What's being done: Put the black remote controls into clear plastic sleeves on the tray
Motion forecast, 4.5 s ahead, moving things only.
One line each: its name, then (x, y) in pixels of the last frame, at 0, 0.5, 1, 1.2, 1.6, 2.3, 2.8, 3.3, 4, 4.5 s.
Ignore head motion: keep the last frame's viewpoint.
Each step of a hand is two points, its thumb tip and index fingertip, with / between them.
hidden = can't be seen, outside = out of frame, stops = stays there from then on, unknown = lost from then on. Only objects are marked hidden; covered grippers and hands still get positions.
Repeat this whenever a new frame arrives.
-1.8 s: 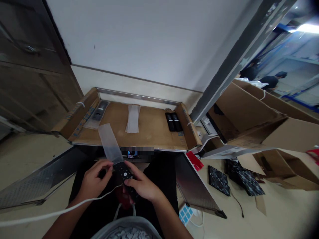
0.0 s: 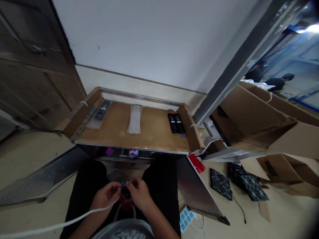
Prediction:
black remote control: (124, 189) (127, 183) (131, 182) (132, 183) (130, 184) (127, 188) (126, 191) (120, 181) (115, 176) (112, 147)
clear plastic sleeve: (123, 185) (126, 183) (133, 192) (134, 190) (133, 191) (129, 194) (129, 195) (119, 182) (117, 182) (109, 118)
left hand: (122, 189)/(121, 188) (123, 185)/(121, 183) (122, 196)/(124, 194) (117, 165)/(122, 169) (118, 164)/(118, 170) (118, 161)/(119, 164) (118, 163)/(118, 167) (117, 161)/(121, 160) (113, 158)/(120, 153) (116, 107)/(110, 101)
right hand: (126, 182)/(128, 186) (134, 175)/(131, 183) (129, 185)/(130, 183) (132, 188)/(131, 184) (127, 206)/(129, 189) (129, 188)/(125, 191) (131, 199)/(128, 192) (118, 190)/(118, 191) (121, 196)/(120, 205) (139, 182)/(130, 183)

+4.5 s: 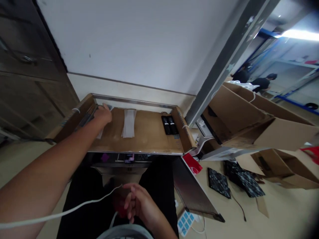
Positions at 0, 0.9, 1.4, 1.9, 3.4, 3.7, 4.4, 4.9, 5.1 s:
black remote control: (105, 153) (101, 117) stops
black remote control: (166, 125) (164, 122) (161, 124) (142, 135) (135, 146) (135, 144) (130, 140) (120, 144) (113, 173)
clear plastic sleeve: (129, 123) (129, 123) (127, 124) (127, 123) (126, 123) (126, 123) (119, 122) (106, 129) (99, 159)
left hand: (109, 113)/(103, 107) (119, 129)/(119, 128) (127, 138)/(126, 135) (124, 134)/(125, 136) (124, 135)/(126, 134) (124, 135)/(126, 134) (121, 134)/(123, 134) (120, 157)/(122, 154) (96, 170)/(99, 169)
right hand: (132, 186)/(124, 188) (161, 128)/(166, 127) (160, 130)/(164, 129) (144, 140)/(144, 138) (137, 151)/(140, 144) (136, 148)/(140, 143) (129, 145)/(134, 135) (122, 157)/(124, 145) (116, 191)/(119, 177)

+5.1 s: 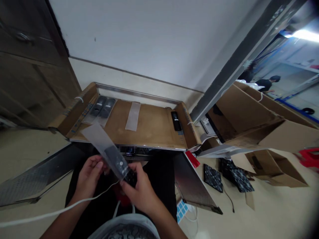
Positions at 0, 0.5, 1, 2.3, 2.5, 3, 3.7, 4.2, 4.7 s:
black remote control: (120, 165) (109, 178) (111, 180) (112, 175) (113, 175) (111, 173) (117, 172) (114, 171) (120, 122)
clear plastic sleeve: (106, 150) (91, 161) (90, 163) (100, 172) (103, 173) (108, 171) (119, 178) (116, 184) (116, 134)
left hand: (102, 161)/(105, 160) (115, 166)/(112, 164) (117, 172)/(116, 168) (113, 172)/(111, 171) (114, 171)/(113, 168) (105, 163)/(109, 161) (116, 163)/(120, 160) (110, 159)/(118, 151) (128, 122)/(122, 114)
right hand: (123, 183)/(126, 169) (119, 186)/(121, 181) (125, 179)/(127, 182) (131, 175)/(133, 180) (132, 175)/(135, 180) (135, 178)/(131, 182) (129, 181)/(127, 181) (120, 184)/(109, 190) (135, 176)/(127, 177)

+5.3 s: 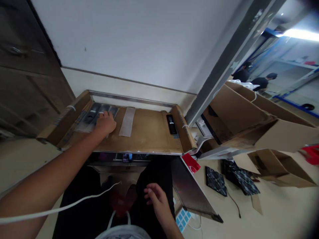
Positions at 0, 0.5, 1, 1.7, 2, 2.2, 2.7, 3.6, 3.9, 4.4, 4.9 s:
black remote control: (113, 114) (108, 112) (106, 115) stops
clear plastic sleeve: (111, 118) (108, 114) (105, 119) stops
black remote control: (171, 124) (170, 122) (169, 121) (163, 125) (161, 125) (158, 125) (158, 127) (149, 137) stops
left hand: (114, 120)/(110, 115) (110, 117)/(109, 113) (127, 139)/(128, 132) (125, 137)/(126, 134) (126, 137)/(127, 136) (128, 136)/(129, 135) (132, 135)/(131, 136) (129, 132)/(131, 131) (129, 132)/(131, 135) (130, 135)/(130, 134) (133, 136)/(132, 135)
right hand: (148, 188)/(147, 188) (165, 131)/(170, 126) (168, 125)/(171, 121) (162, 130)/(165, 129) (167, 126)/(165, 130) (167, 125)/(165, 131) (167, 126)/(164, 132) (159, 132)/(160, 138) (159, 132)/(159, 138) (157, 133)/(158, 138) (156, 133)/(156, 139)

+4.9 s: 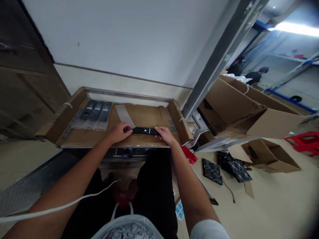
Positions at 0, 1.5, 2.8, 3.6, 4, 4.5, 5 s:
black remote control: (146, 131) (155, 122) (141, 121) (139, 120) (141, 121) (140, 122) (141, 141)
right hand: (155, 127)/(155, 133) (150, 131)/(151, 129) (132, 129)/(135, 129) (131, 128)/(134, 129) (133, 128)/(135, 129) (133, 128)/(137, 129) (137, 143)/(141, 146)

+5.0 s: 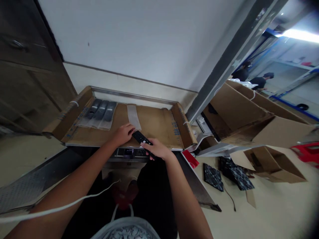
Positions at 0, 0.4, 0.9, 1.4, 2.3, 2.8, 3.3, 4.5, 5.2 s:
black remote control: (145, 143) (146, 140) (143, 136) (136, 132) (134, 127) (134, 127) (134, 127) (131, 123) (131, 120)
clear plastic sleeve: (134, 118) (135, 117) (133, 117) (130, 116) (127, 114) (127, 113) (127, 113) (123, 113) (130, 115)
left hand: (134, 130)/(135, 131) (133, 130)/(136, 130) (132, 129)/(135, 129) (131, 128)/(133, 127) (129, 126)/(130, 125) stops
right hand: (141, 144)/(144, 148) (141, 141)/(146, 145) (138, 136)/(140, 129) (136, 128)/(138, 130) (132, 156)/(134, 156) unknown

